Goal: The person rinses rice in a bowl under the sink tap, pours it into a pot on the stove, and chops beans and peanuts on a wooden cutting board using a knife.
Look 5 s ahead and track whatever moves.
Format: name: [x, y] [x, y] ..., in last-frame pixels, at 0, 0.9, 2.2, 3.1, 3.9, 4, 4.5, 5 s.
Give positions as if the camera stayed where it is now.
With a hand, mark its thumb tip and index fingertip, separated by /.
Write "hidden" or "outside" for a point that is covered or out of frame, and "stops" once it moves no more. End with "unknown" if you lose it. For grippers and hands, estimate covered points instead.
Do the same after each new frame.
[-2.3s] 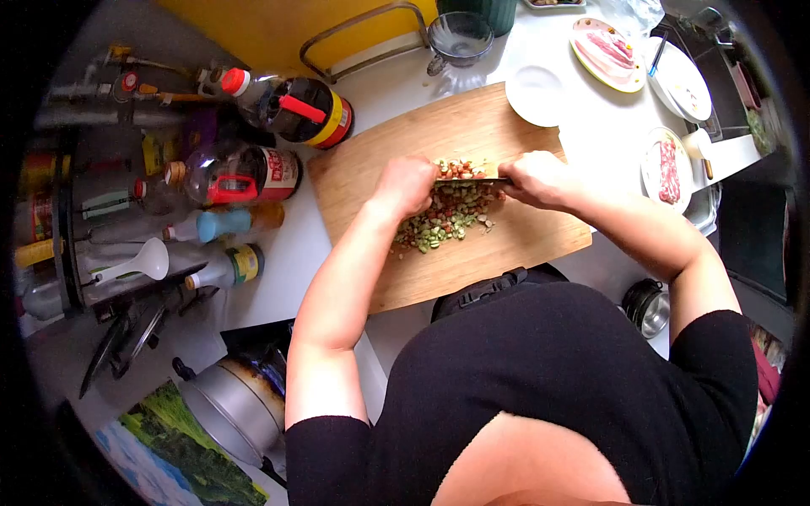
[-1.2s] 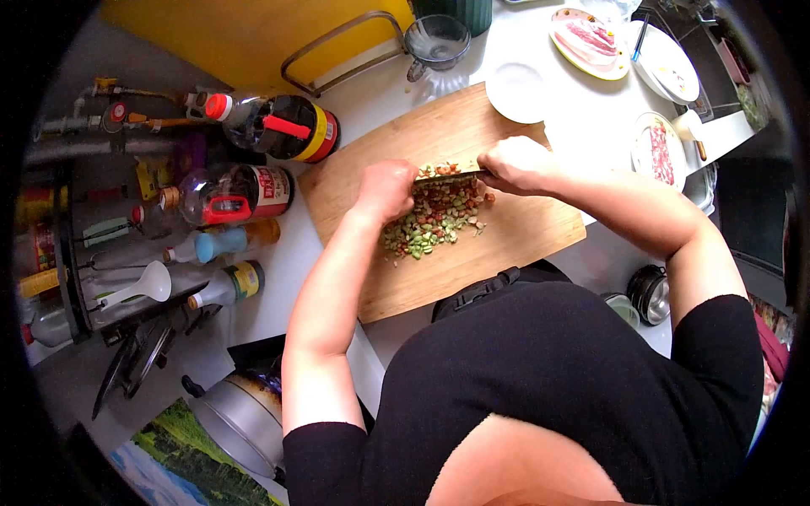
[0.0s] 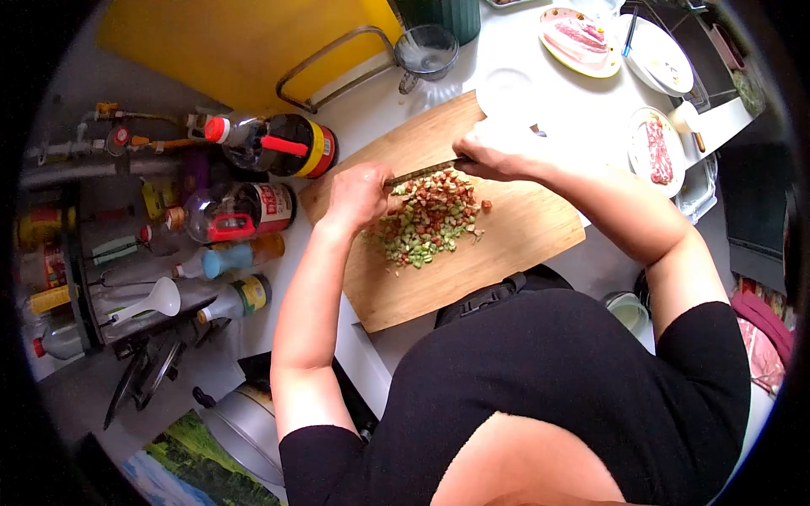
cleaver with black handle: [428, 171] [425, 173] [431, 176] [406, 188] [411, 177] [411, 179] [426, 178] [415, 181]
small white bowl: [509, 96] [516, 95] hidden [565, 101] stops
left hand: [384, 192]/[384, 187] [364, 207]/[366, 201] [379, 206]/[380, 205] [362, 217]/[365, 212] [369, 199]/[374, 195] [372, 198]/[375, 192] [378, 197]/[385, 187] [375, 204]/[379, 196]
right hand: [464, 168]/[475, 157] [546, 94]/[544, 108] [390, 104]/[387, 103] [430, 194]/[431, 162] [448, 171]/[454, 160] [447, 173]/[456, 160] [462, 178]/[464, 168] [450, 178]/[456, 169]

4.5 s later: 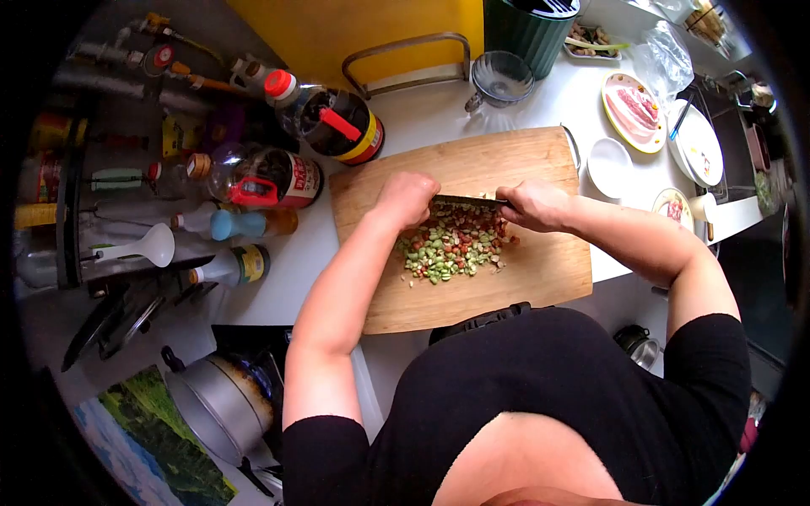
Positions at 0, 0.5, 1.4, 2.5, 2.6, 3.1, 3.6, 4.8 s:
cleaver with black handle: [471, 201] [461, 202] [454, 217] [468, 239] [474, 241] [452, 245] [451, 246] [457, 270]
left hand: [418, 206]/[427, 197] [412, 211]/[419, 204] [408, 219]/[414, 211] [416, 234]/[424, 227] [418, 239]/[426, 232] [401, 241]/[420, 228] [404, 246]/[413, 237] [408, 259]/[415, 255]
right hand: [507, 212]/[509, 202] [498, 210]/[504, 201] [487, 230]/[498, 224] [502, 256]/[503, 242] [504, 255]/[504, 240] [490, 264]/[494, 256] [487, 260]/[494, 252] [486, 290]/[492, 276]

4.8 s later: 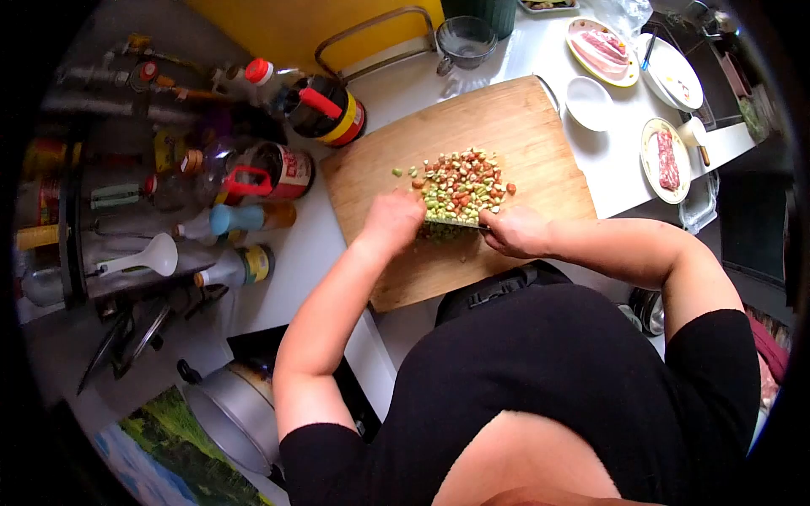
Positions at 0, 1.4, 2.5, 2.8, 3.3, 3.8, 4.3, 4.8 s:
cleaver with black handle: [457, 224] [442, 226] [395, 174] [419, 171] [409, 177] [422, 172] [415, 181] [427, 177]
left hand: [407, 221]/[412, 216] [397, 206]/[395, 204] [376, 219]/[369, 212] [398, 214]/[396, 208] [393, 211]/[387, 208] [397, 206]/[397, 206] [402, 211]/[401, 207] [408, 213]/[405, 212]
right hand: [491, 239]/[494, 225] [475, 255]/[477, 245] [421, 153]/[419, 143] [446, 146]/[444, 133] [428, 153]/[433, 139] [442, 154]/[445, 141] [435, 156]/[439, 142] [446, 156]/[449, 143]

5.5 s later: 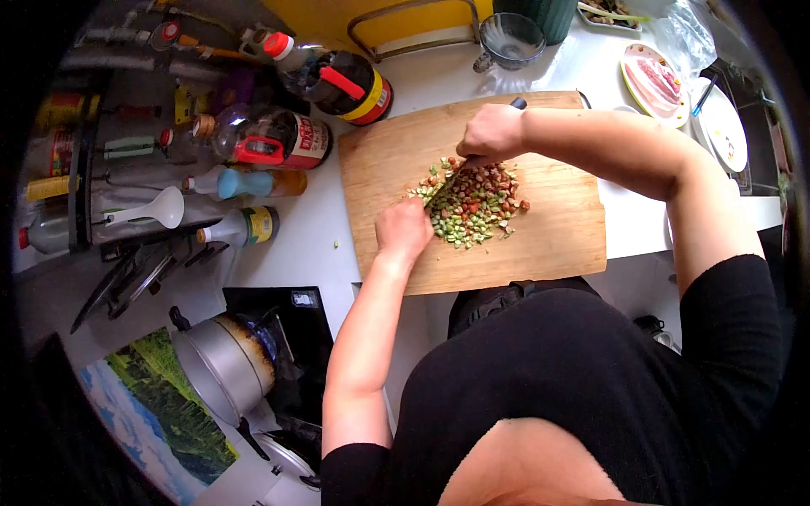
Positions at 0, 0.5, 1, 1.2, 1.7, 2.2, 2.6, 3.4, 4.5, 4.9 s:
cleaver with black handle: [447, 182] [462, 177] [454, 191] [468, 183] [462, 193] [454, 201] [471, 192] [463, 214] [485, 232] [488, 233]
left hand: [420, 214]/[417, 212] [426, 213]/[422, 212] [425, 219]/[425, 213] [431, 218]/[429, 218] [429, 222]/[429, 219] [427, 228]/[426, 224] [434, 225]/[432, 225] [342, 243]/[335, 242] [443, 176]/[440, 166] [443, 177]/[441, 169]
right hand: [470, 167]/[477, 154] [485, 169]/[493, 156] [484, 175]/[494, 163] [490, 174]/[498, 159] [488, 181]/[496, 166] [483, 185]/[495, 169] [497, 182]/[504, 167] [513, 192]/[511, 177] [539, 215]/[534, 196] [542, 220]/[534, 199]

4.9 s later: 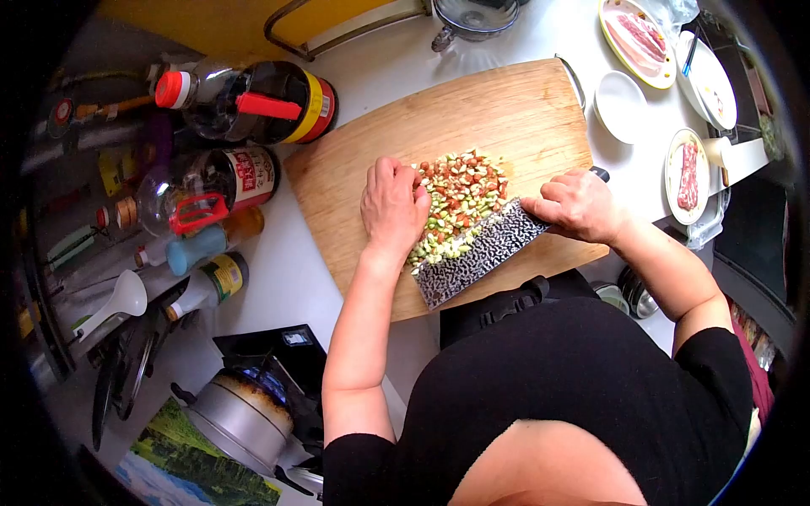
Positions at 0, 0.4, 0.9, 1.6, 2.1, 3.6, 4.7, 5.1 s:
cleaver with black handle: [485, 250] [486, 253] [485, 256] [482, 243] [455, 280] [413, 274] [433, 262] [421, 254]
left hand: [419, 190]/[415, 183] [419, 180]/[414, 179] [418, 187]/[416, 181] [392, 216]/[385, 213] [403, 298]/[395, 271] [362, 255]/[371, 248] [386, 238]/[390, 235] [384, 225]/[392, 219]
right hand: [544, 225]/[532, 203] [544, 229]/[535, 208] [543, 229]/[530, 207] [546, 222]/[532, 201] [506, 289]/[516, 275] [457, 314]/[459, 305] [467, 300]/[464, 281] [454, 303]/[463, 293]

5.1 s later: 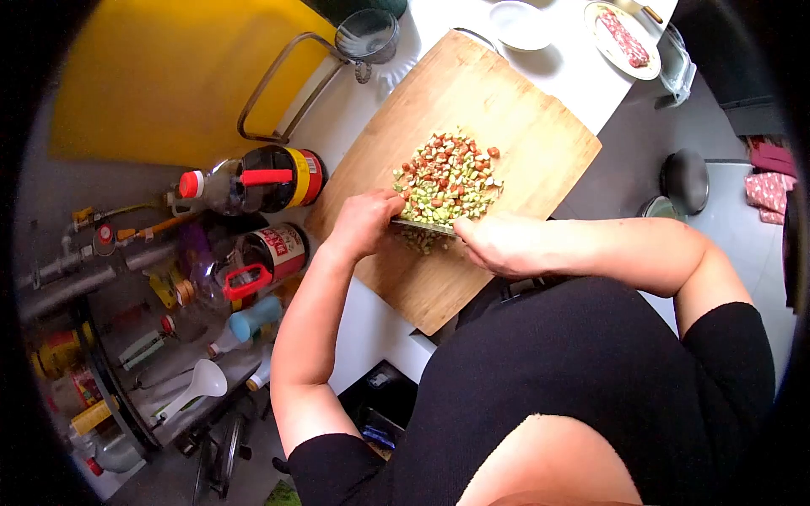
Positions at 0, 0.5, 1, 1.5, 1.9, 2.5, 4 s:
cleaver with black handle: [427, 228] [446, 216] [457, 216] [443, 202] [452, 198] [466, 195] [464, 176]
left hand: [391, 225]/[393, 215] [401, 209]/[405, 203] [407, 206]/[412, 204] [405, 192]/[407, 187] [408, 184]/[415, 177] [417, 174]/[421, 174] [425, 153]/[429, 152]
right hand: [473, 251]/[476, 239] [484, 243]/[483, 229] [494, 241]/[492, 227] [482, 232]/[487, 220] [485, 229]/[485, 214] [500, 221]/[504, 212] [496, 209]/[502, 198]

